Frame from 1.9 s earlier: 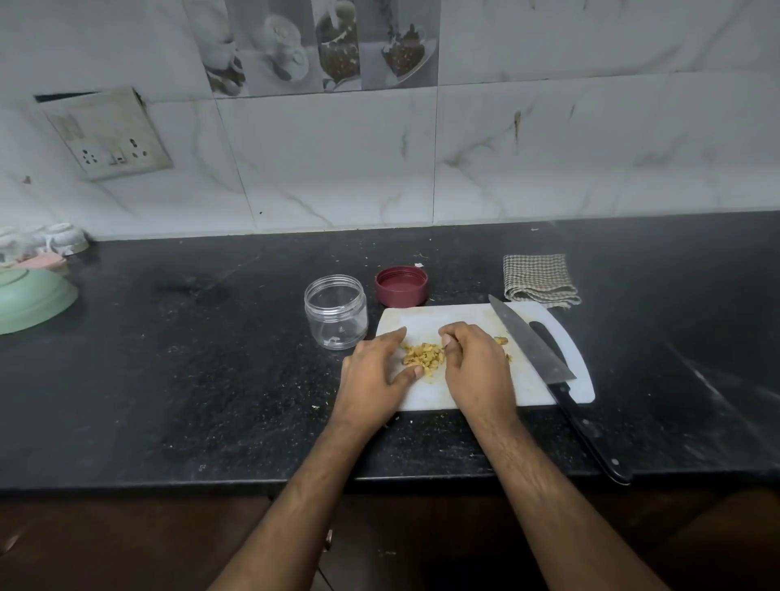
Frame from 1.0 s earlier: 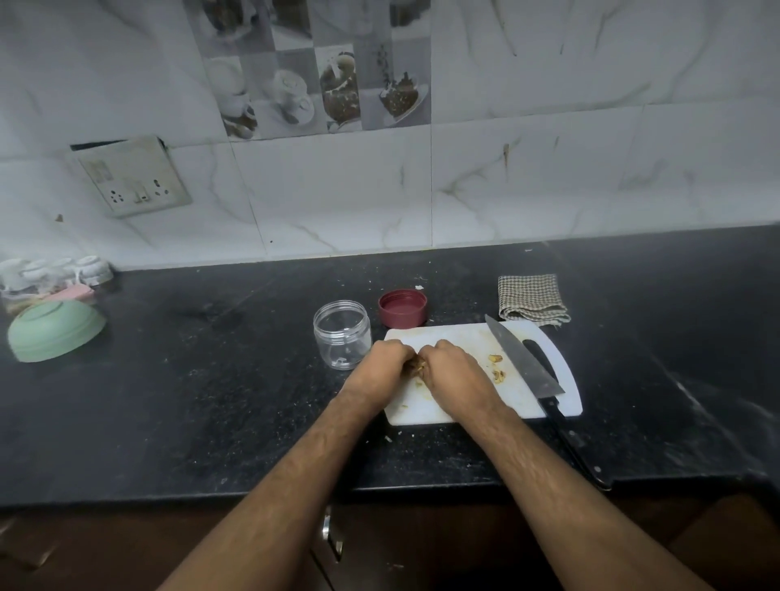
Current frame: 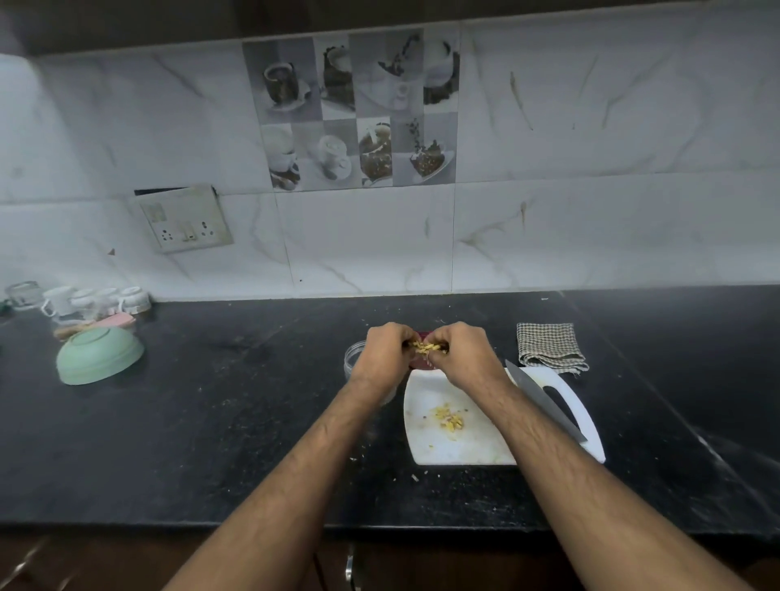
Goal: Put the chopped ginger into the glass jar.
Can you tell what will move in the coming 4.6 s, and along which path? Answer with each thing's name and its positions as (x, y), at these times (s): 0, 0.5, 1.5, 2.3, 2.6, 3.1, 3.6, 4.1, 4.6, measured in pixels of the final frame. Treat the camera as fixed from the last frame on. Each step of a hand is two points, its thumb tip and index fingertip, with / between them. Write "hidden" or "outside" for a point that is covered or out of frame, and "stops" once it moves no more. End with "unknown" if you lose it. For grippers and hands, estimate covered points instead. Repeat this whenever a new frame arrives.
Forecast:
handful of chopped ginger: (425, 347) (363, 327) (372, 389) stops
left hand: (410, 348)/(419, 347) (351, 331)/(357, 325) (357, 341)/(363, 338) (435, 414)/(433, 394) (426, 407)/(433, 381) (414, 403)/(412, 372) (418, 405)/(422, 385) (423, 406)/(427, 387) (412, 400)/(415, 393)
right hand: (432, 354)/(423, 349) (368, 331)/(362, 325) (374, 342)/(371, 338) (475, 395)/(468, 377) (483, 418)/(463, 386) (443, 423)/(445, 380) (455, 408)/(453, 387) (476, 409)/(450, 388) (454, 417)/(440, 415)

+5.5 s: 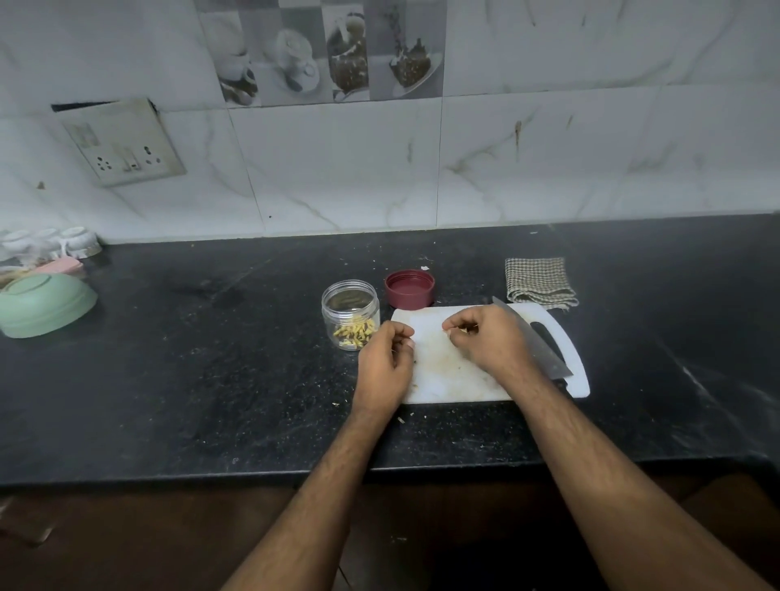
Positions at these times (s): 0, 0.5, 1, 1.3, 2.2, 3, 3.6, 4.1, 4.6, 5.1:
pinch of chopped ginger: (463, 329) (419, 309) hidden hidden hidden hidden hidden hidden hidden hidden
left hand: (406, 342)/(409, 334) (391, 310)/(393, 306) (337, 296)/(328, 269) (337, 304)/(325, 272) (415, 351)/(413, 340) (424, 357)/(423, 346) (387, 331)/(390, 323) (345, 315)/(351, 313) (399, 344)/(399, 337) (413, 333)/(408, 314)
right hand: (452, 329)/(445, 326) (413, 309)/(410, 304) (349, 284)/(340, 289) (368, 286)/(343, 276) (467, 338)/(450, 335) (445, 357)/(446, 359) (399, 287)/(390, 287) (366, 281)/(352, 282) (431, 331)/(427, 329) (441, 330)/(439, 322)

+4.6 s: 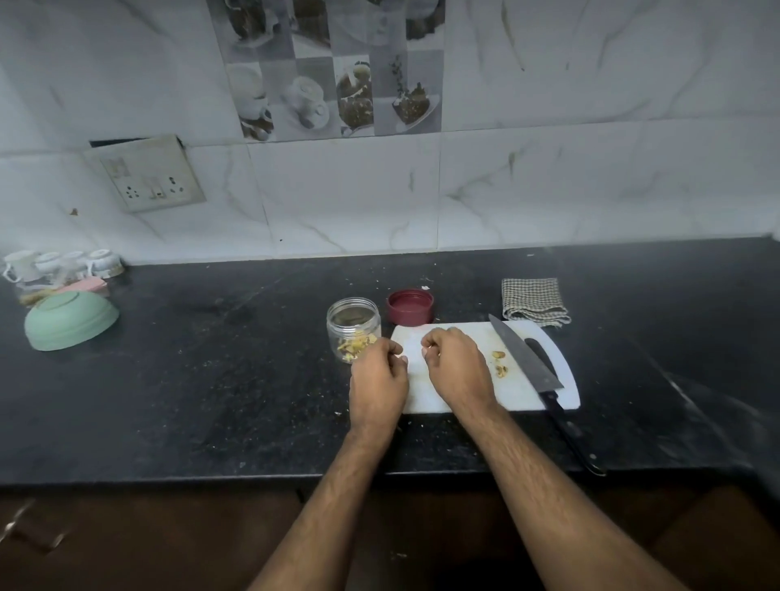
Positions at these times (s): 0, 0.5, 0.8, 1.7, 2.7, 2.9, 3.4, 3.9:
clear glass jar: (353, 329) (353, 329) (353, 329) (353, 329) (353, 329) (353, 329) (354, 331) (371, 326)
maroon jar lid: (409, 307) (409, 307) (409, 307) (450, 299) (419, 351) (403, 341) (388, 305) (392, 291)
handful of chopped ginger: (355, 346) (355, 346) (355, 346) (355, 346) (355, 346) (355, 346) (358, 346) (372, 342)
left hand: (398, 357)/(399, 350) (412, 347)/(407, 329) (403, 339)/(403, 304) (459, 336)/(425, 287) (437, 388)/(395, 299) (421, 383)/(374, 302) (393, 352)/(310, 307) (395, 351)/(355, 300)
right hand: (429, 344)/(425, 343) (439, 344)/(437, 337) (428, 326)/(430, 300) (461, 292)/(457, 297) (413, 331)/(442, 306) (379, 349)/(408, 314) (366, 318)/(401, 283) (372, 311)/(406, 258)

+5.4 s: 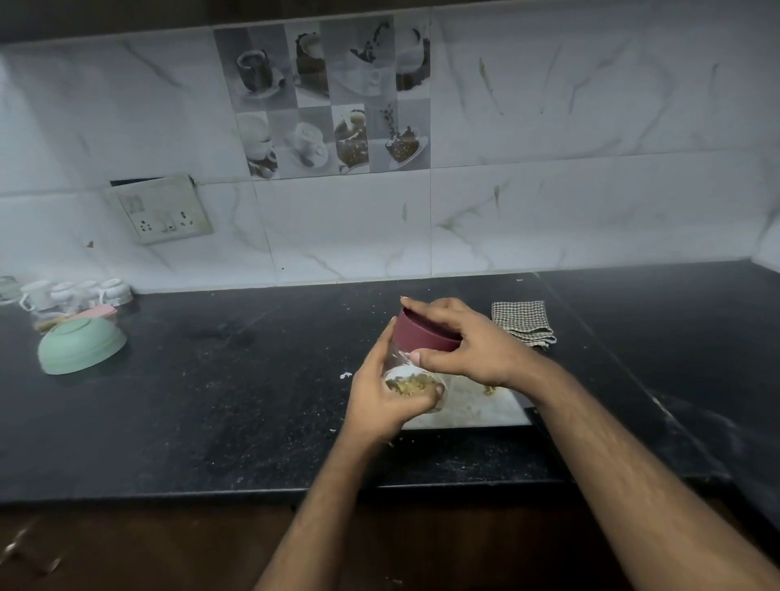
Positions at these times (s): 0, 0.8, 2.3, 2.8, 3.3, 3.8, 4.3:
clear glass jar: (416, 379) (431, 396) (428, 403) (414, 407) (371, 415) (360, 413) (353, 422)
maroon jar lid: (425, 333) (438, 344) (432, 360) (413, 368) (380, 346) (350, 376) (340, 383)
handful of chopped ginger: (416, 386) (429, 422) (424, 417) (411, 411) (374, 428) (364, 418) hidden
left hand: (438, 387)/(403, 319) (432, 383)/(441, 357) (442, 410)/(426, 362) (433, 424)/(410, 360) (376, 439)/(366, 378) (370, 435)/(352, 373) (374, 435)/(346, 371)
right hand: (411, 354)/(403, 297) (442, 369)/(413, 321) (418, 380)/(405, 330) (399, 389)/(394, 333) (370, 375)/(355, 320) (342, 402)/(324, 349) (332, 412)/(320, 356)

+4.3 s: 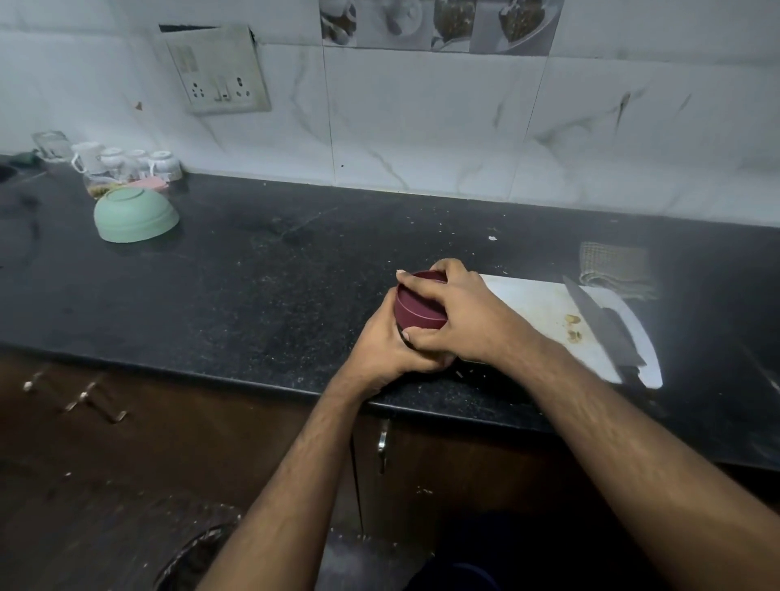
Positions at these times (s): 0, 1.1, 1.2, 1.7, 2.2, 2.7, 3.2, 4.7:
clear glass jar: (417, 345) hidden hidden hidden (433, 343) (426, 342) hidden (428, 339)
left hand: (449, 364)/(423, 290) (444, 346)/(435, 298) (444, 346)/(436, 300) (447, 354)/(426, 302) (441, 355)/(425, 318) (442, 355)/(429, 307) (438, 334)/(430, 297) (450, 354)/(413, 292)
right hand: (407, 331)/(399, 269) (400, 294)/(404, 286) (392, 286)/(404, 286) (392, 303)/(375, 290) (389, 320)/(365, 293) (362, 287)/(378, 266) (380, 276)/(404, 282) (391, 300)/(415, 273)

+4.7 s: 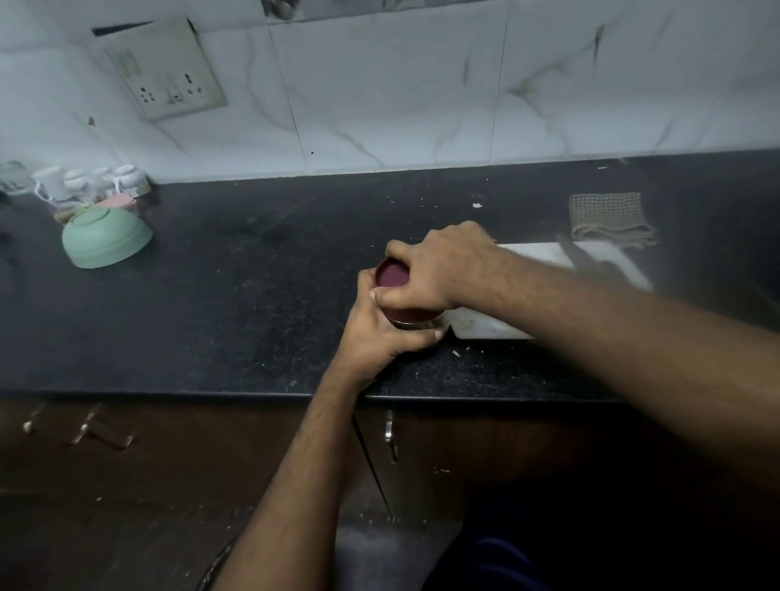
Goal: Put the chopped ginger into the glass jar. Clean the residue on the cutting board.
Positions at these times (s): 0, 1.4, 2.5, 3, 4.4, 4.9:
clear glass jar: (417, 322) (502, 202) (515, 208) stops
maroon jar lid: (402, 290) (512, 163) (519, 180) stops
black-handled kitchen knife: (587, 262) (587, 262) (587, 262) (587, 262) outside outside
handful of chopped ginger: hidden (497, 210) (512, 219) stops
left hand: (443, 334)/(396, 274) (478, 191)/(491, 175) (574, 293)/(543, 265) (570, 285)/(555, 261) (560, 294)/(543, 270) (538, 278)/(539, 264)
right hand: (372, 287)/(396, 254) (495, 196)/(525, 152) (581, 285)/(587, 247) (618, 296)/(630, 276) (672, 328)/(645, 296) (660, 308)/(676, 263)

